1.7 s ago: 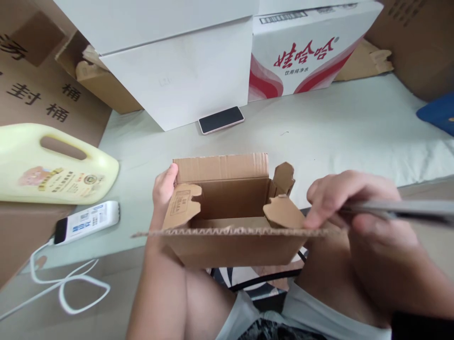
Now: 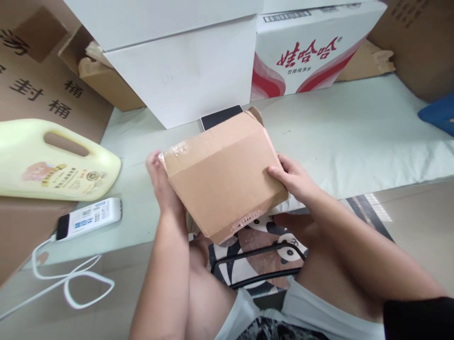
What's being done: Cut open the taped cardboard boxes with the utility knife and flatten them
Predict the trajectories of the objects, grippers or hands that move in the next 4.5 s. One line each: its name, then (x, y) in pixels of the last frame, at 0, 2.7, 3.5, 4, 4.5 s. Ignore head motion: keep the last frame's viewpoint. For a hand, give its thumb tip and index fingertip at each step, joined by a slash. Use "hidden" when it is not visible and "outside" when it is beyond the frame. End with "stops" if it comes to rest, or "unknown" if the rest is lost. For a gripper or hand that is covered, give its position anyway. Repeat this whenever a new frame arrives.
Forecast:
small brown cardboard box with notched flaps: (223, 175) (224, 166) (220, 163) (196, 179) (215, 188)
white utility knife: hidden (281, 138) (245, 219) (282, 178) (288, 148)
right hand: (265, 167)/(262, 162) (267, 159)/(278, 154) (241, 211)/(232, 205) (266, 174)/(256, 174) (273, 166)/(264, 169)

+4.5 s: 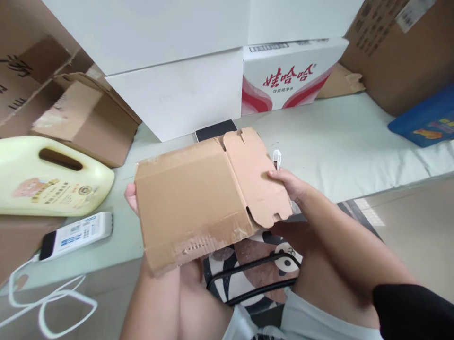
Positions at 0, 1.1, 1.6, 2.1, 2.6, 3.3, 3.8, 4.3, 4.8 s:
small brown cardboard box with notched flaps: (209, 198) (413, 13) (334, 81) hidden hidden hidden hidden hidden hidden
white utility knife: (277, 160) outside (354, 120) (128, 145) (44, 133) (183, 170) (245, 238) (288, 223) (276, 242)
taped brown cardboard box with torn patch: (87, 125) (87, 125) (87, 125) (87, 125) (101, 123) (166, 167) (198, 190) (212, 214) (219, 216)
left hand: (130, 185)/(157, 175) (155, 173)/(162, 156) (128, 186)/(147, 172) (85, 206)/(103, 206) (85, 211)/(86, 215) (64, 213)/(70, 209) (113, 175)/(111, 154) (167, 181)/(172, 173) (189, 184)/(194, 175)
right hand: (263, 176)/(256, 179) (419, 57)/(436, 57) (328, 122)/(327, 127) (142, 163)/(128, 159) (68, 143)/(40, 134) (174, 168)/(172, 183) (237, 221)/(225, 218) (266, 210)/(268, 202) (253, 251)/(237, 228)

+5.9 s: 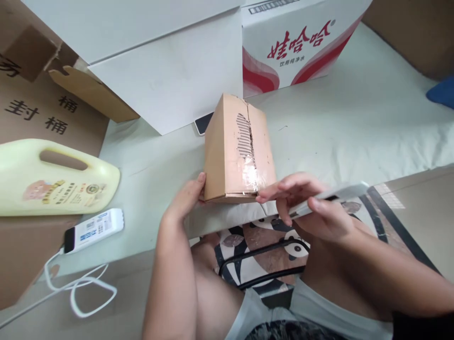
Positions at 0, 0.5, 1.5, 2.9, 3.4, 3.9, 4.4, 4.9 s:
white utility knife: (328, 198) (336, 187) (308, 184) (303, 186) (300, 187) (298, 188) stops
taped brown cardboard box with torn patch: (238, 151) (245, 148) (243, 161) (233, 165) (232, 165) (231, 164) stops
left hand: (206, 170)/(213, 182) (210, 164)/(218, 169) (222, 175)/(220, 173) (213, 182)/(231, 165) stops
right hand: (307, 199)/(282, 190) (333, 177)/(305, 181) (305, 161)/(280, 165) (308, 154)/(290, 177) (302, 160)/(286, 180) (298, 164)/(281, 182) (292, 169)/(278, 185) (290, 170)/(278, 186)

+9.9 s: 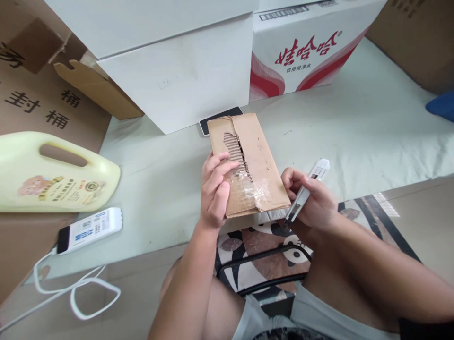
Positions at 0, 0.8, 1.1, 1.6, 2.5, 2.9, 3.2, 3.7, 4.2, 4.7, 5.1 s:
white utility knife: (306, 191) (306, 191) (306, 190) (306, 191) (306, 191) (306, 191) (308, 189) (297, 188) (287, 193) (355, 174) (341, 207)
taped brown cardboard box with torn patch: (248, 164) (248, 165) (248, 165) (248, 164) (248, 165) (247, 165) (245, 164) (227, 155) (224, 154) (240, 158) (240, 159)
left hand: (222, 184)/(239, 167) (221, 184)/(239, 167) (221, 184)/(240, 167) (221, 184)/(240, 167) (221, 183)/(239, 167) (221, 183)/(240, 167) (219, 182)/(235, 166) (203, 174)/(211, 157) (209, 187)/(216, 158) (238, 186)/(250, 167) (241, 186)/(252, 168)
right hand: (301, 176)/(287, 191) (300, 176)/(288, 190) (299, 176)/(288, 190) (299, 176)/(287, 190) (300, 177)/(288, 191) (301, 176)/(289, 191) (300, 175)/(288, 189) (287, 174)/(280, 180) (277, 175)/(270, 186) (387, 142)/(339, 165) (292, 189)/(295, 190)

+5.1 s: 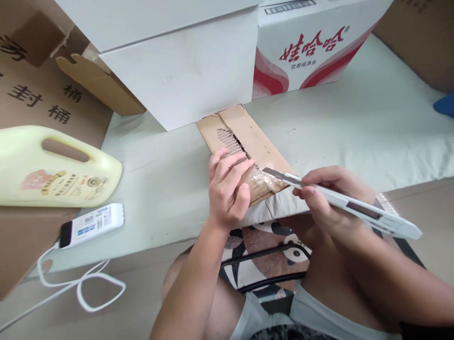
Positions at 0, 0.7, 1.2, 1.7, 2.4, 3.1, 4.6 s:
white utility knife: (348, 205) (325, 218) (341, 223) (335, 220) (334, 217) (337, 219) (351, 212)
right hand: (297, 186)/(299, 187) (286, 195)/(289, 202) (295, 198)/(301, 209) (295, 197)/(303, 206) (293, 196)/(299, 204) (296, 199)/(303, 206) (300, 200)/(313, 202)

